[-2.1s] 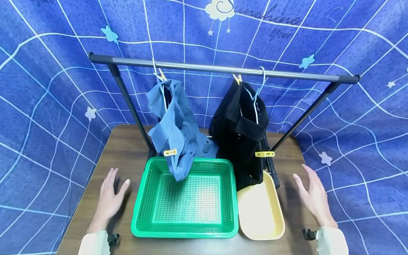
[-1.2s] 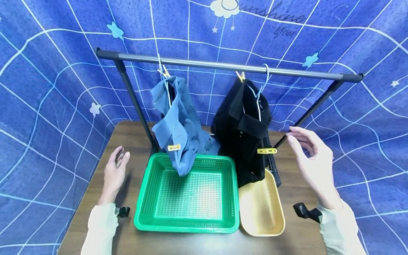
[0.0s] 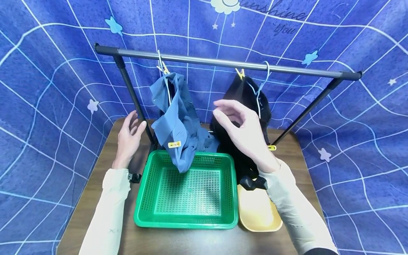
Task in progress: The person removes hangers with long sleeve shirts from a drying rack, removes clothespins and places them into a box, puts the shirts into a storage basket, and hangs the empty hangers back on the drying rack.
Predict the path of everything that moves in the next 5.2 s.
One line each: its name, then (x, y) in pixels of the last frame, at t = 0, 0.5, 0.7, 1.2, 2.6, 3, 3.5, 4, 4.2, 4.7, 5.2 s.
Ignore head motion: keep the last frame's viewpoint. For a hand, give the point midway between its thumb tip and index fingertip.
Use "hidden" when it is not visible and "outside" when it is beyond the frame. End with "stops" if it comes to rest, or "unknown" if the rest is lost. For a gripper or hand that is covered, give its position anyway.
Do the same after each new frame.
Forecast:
blue long sleeve shirt: (180, 125) (180, 125) (180, 125) (180, 125) (178, 127) (177, 126) (176, 125) (177, 126) (178, 127) (180, 132) (183, 141)
light blue wire hanger: (166, 79) (166, 79) (166, 79) (166, 79) (167, 84) (166, 82) (165, 79) (165, 77) (166, 78) (167, 84) (175, 100)
yellow clothespin: (164, 69) (164, 69) (164, 69) (164, 69) (164, 69) (165, 69) (161, 66) (156, 65) (155, 65) (152, 67) (153, 77)
yellow clothespin: (175, 144) (175, 144) (175, 144) (175, 144) (175, 144) (176, 143) (180, 142) (188, 145) (192, 147) (202, 156) (212, 172)
right hand: (209, 109) (187, 97) (180, 94) (166, 89) (161, 92) (161, 90) (160, 86) (160, 83) (160, 85) (162, 93) (170, 110)

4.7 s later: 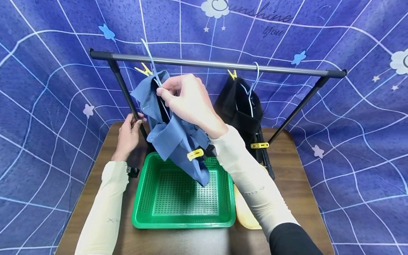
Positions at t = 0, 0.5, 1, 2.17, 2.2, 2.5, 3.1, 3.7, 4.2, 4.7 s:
blue long sleeve shirt: (174, 132) (177, 140) (181, 146) (186, 158) (186, 158) (186, 160) (183, 162) stops
light blue wire hanger: (160, 86) (168, 101) (178, 112) (191, 146) (191, 146) (192, 149) (189, 161) (189, 167) (189, 170) (191, 172)
yellow clothespin: (145, 70) (146, 80) (155, 89) (159, 124) (159, 124) (155, 131) (141, 155) (140, 169) (143, 174) (144, 176)
yellow clothespin: (195, 154) (205, 169) (214, 174) (225, 195) (225, 195) (230, 194) (232, 188) stops
left hand: (137, 117) (136, 118) (137, 118) (137, 117) (137, 117) (138, 117) (138, 117) (139, 117) (130, 124) (143, 158)
right hand: (155, 95) (164, 111) (172, 121) (190, 153) (191, 153) (187, 154) (182, 165) (183, 171) (183, 174) (184, 177)

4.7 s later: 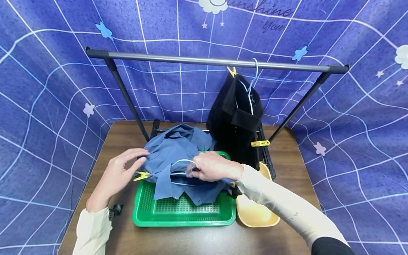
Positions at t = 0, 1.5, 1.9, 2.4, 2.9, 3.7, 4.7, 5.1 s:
blue long sleeve shirt: (180, 162) (182, 163) (182, 163) (181, 163) (181, 164) (180, 153) (183, 159) (183, 159)
light blue wire hanger: (190, 171) (192, 169) (192, 169) (191, 168) (193, 168) (199, 162) stops
left hand: (142, 157) (136, 173) (137, 173) (137, 175) (137, 176) stops
right hand: (183, 176) (184, 174) (185, 173) (183, 172) (185, 170) (136, 183) (136, 172) (135, 171)

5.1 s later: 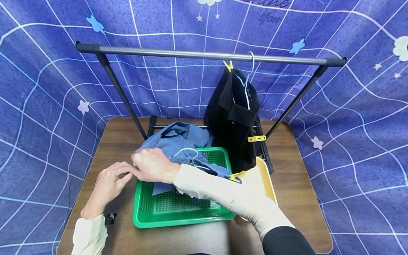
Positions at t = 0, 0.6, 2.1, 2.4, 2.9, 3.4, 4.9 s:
blue long sleeve shirt: (180, 156) (180, 156) (181, 150) (186, 144) (177, 174) (178, 160) (181, 160)
yellow clothespin: hidden hidden (135, 155) (141, 151) (159, 149) (186, 144) (272, 127)
right hand: (131, 168) (131, 170) (128, 160) (134, 155) (155, 150) (187, 145) (277, 127)

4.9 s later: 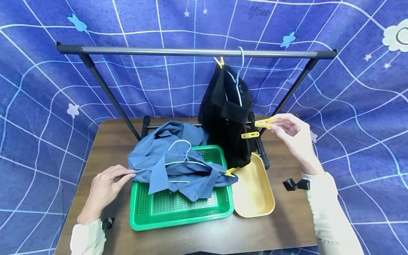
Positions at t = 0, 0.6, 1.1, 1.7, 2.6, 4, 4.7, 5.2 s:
yellow clothespin: (265, 123) (265, 136) (259, 154) (250, 168) (240, 176) (240, 177) hidden hidden
right hand: (270, 123) (266, 138) (260, 155) (251, 170) (237, 177) (235, 177) (233, 181) (228, 183)

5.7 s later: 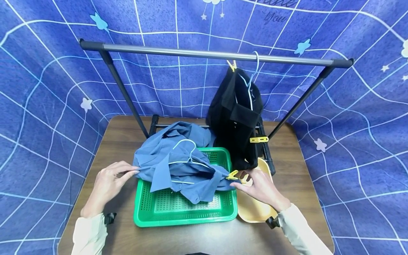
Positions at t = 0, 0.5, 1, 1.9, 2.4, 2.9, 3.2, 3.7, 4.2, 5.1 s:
yellow clothespin: (233, 175) (232, 176) (232, 175) (232, 175) (232, 175) (231, 175) (232, 175) (233, 175) (234, 175) (244, 183)
right hand: (231, 181) (231, 180) (229, 177) (230, 176) (230, 177) (230, 177) (231, 177) (233, 178) (235, 178) (246, 186)

